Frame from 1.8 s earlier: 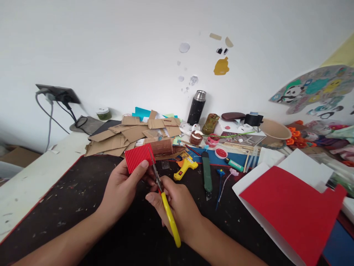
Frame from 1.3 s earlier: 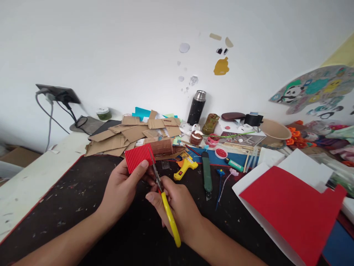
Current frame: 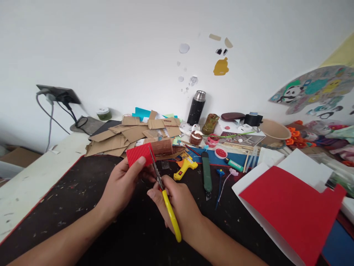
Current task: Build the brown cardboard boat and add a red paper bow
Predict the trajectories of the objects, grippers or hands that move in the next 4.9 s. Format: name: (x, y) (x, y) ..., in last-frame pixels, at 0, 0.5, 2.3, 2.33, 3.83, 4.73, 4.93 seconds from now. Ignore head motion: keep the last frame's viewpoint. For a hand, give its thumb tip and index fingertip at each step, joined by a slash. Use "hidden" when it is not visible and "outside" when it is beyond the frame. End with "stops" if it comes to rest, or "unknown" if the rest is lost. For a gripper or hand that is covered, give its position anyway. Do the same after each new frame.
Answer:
red and yellow handled scissors: (163, 191) (161, 194) (158, 197) (158, 197) (165, 192) stops
small red corrugated paper piece: (139, 156) (135, 159) (135, 160) (135, 160) (145, 170) stops
left hand: (146, 156)/(149, 161) (140, 153)/(142, 164) (139, 152)/(142, 161) (139, 152)/(142, 161) (154, 163)/(153, 169) stops
right hand: (144, 193)/(153, 196) (143, 196)/(152, 199) (127, 226)/(146, 198) (126, 225)/(146, 198) (145, 191)/(153, 198) stops

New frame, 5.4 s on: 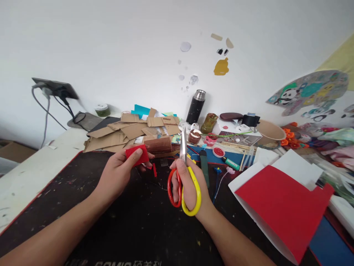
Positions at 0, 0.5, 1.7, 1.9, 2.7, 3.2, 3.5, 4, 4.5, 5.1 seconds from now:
red and yellow handled scissors: (184, 169) (150, 200) (136, 213) stops
small red corrugated paper piece: (137, 154) (108, 137) (121, 147) (127, 149) (124, 148) (134, 151) (134, 152) (135, 154) (138, 157) (145, 161)
thin red and white paper strip: (155, 171) (155, 171) (156, 164) (157, 165) (154, 166) (153, 155) (149, 158) (149, 159) (149, 165) (155, 166)
left hand: (146, 148)/(149, 155) (119, 130)/(119, 131) (128, 142)/(134, 147) (132, 146)/(138, 149) (135, 144)/(138, 152) (146, 150)/(148, 154) (149, 153)/(146, 155) (150, 156)/(146, 157) (152, 159)/(150, 159) (155, 158)/(150, 160)
right hand: (176, 156)/(170, 169) (128, 218)/(144, 205) (157, 168)/(160, 166) (158, 168)/(161, 167) (159, 168)/(161, 167) (158, 158)/(158, 158) (152, 160)/(152, 159) (152, 161)/(151, 161) (150, 166)/(153, 169) (153, 161)/(158, 165)

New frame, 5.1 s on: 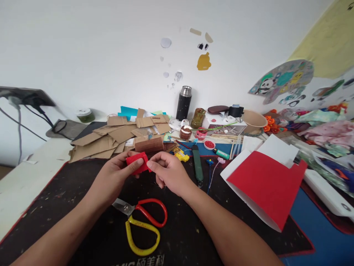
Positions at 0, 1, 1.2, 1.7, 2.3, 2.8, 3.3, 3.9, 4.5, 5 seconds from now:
small red corrugated paper piece: (138, 163) (140, 165) (140, 165) (140, 170) (140, 171) (140, 172) (140, 173) (137, 181) (135, 169) (136, 169)
left hand: (147, 158)/(143, 161) (149, 163)/(145, 165) (147, 162)/(144, 164) (148, 161)/(143, 164) (148, 161)/(142, 164) (149, 162)/(144, 164) (149, 163)/(142, 167) (145, 172)/(141, 175) (139, 157)/(131, 160) (141, 157)/(132, 161)
right hand: (145, 162)/(151, 165) (145, 163)/(151, 165) (146, 163)/(151, 165) (145, 166)/(148, 169) (145, 166)/(148, 169) (144, 166)/(147, 170) (145, 167)/(148, 171) (142, 175)/(144, 178) (149, 159)/(149, 165) (146, 163)/(148, 165)

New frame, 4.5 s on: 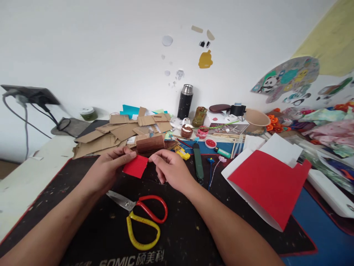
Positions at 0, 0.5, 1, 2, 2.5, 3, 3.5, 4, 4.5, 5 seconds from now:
small red corrugated paper piece: (136, 166) (136, 166) (138, 166) (139, 172) (135, 186) (140, 176) (149, 156) (154, 158) (153, 158) (148, 156)
right hand: (150, 156)/(150, 163) (146, 160)/(149, 162) (147, 161)/(149, 165) (147, 166)/(150, 171) (142, 179)/(145, 182) (143, 166)/(147, 173) (145, 160)/(147, 163) (143, 163)/(147, 167) (143, 165)/(148, 168) (144, 159)/(149, 167)

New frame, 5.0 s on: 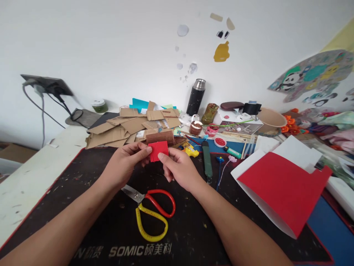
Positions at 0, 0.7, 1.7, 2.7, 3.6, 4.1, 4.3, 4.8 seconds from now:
red and yellow handled scissors: (144, 202) (144, 202) (144, 201) (152, 177) (150, 170) (151, 172) stops
small red corrugated paper piece: (158, 151) (158, 151) (136, 133) (115, 121) (128, 128) (140, 134) (142, 135) (143, 136)
left hand: (157, 150)/(149, 155) (156, 149)/(149, 155) (132, 132)/(128, 139) (111, 122)/(106, 129) (124, 127)/(120, 135) (136, 134)/(131, 141) (138, 136)/(133, 141) (139, 137)/(133, 143)
right hand: (155, 153)/(159, 161) (155, 153)/(160, 160) (147, 217)/(149, 202) (151, 176)/(144, 176) (140, 169)/(141, 171) (136, 172)/(142, 174) (134, 174)/(142, 175) (135, 177)/(143, 177)

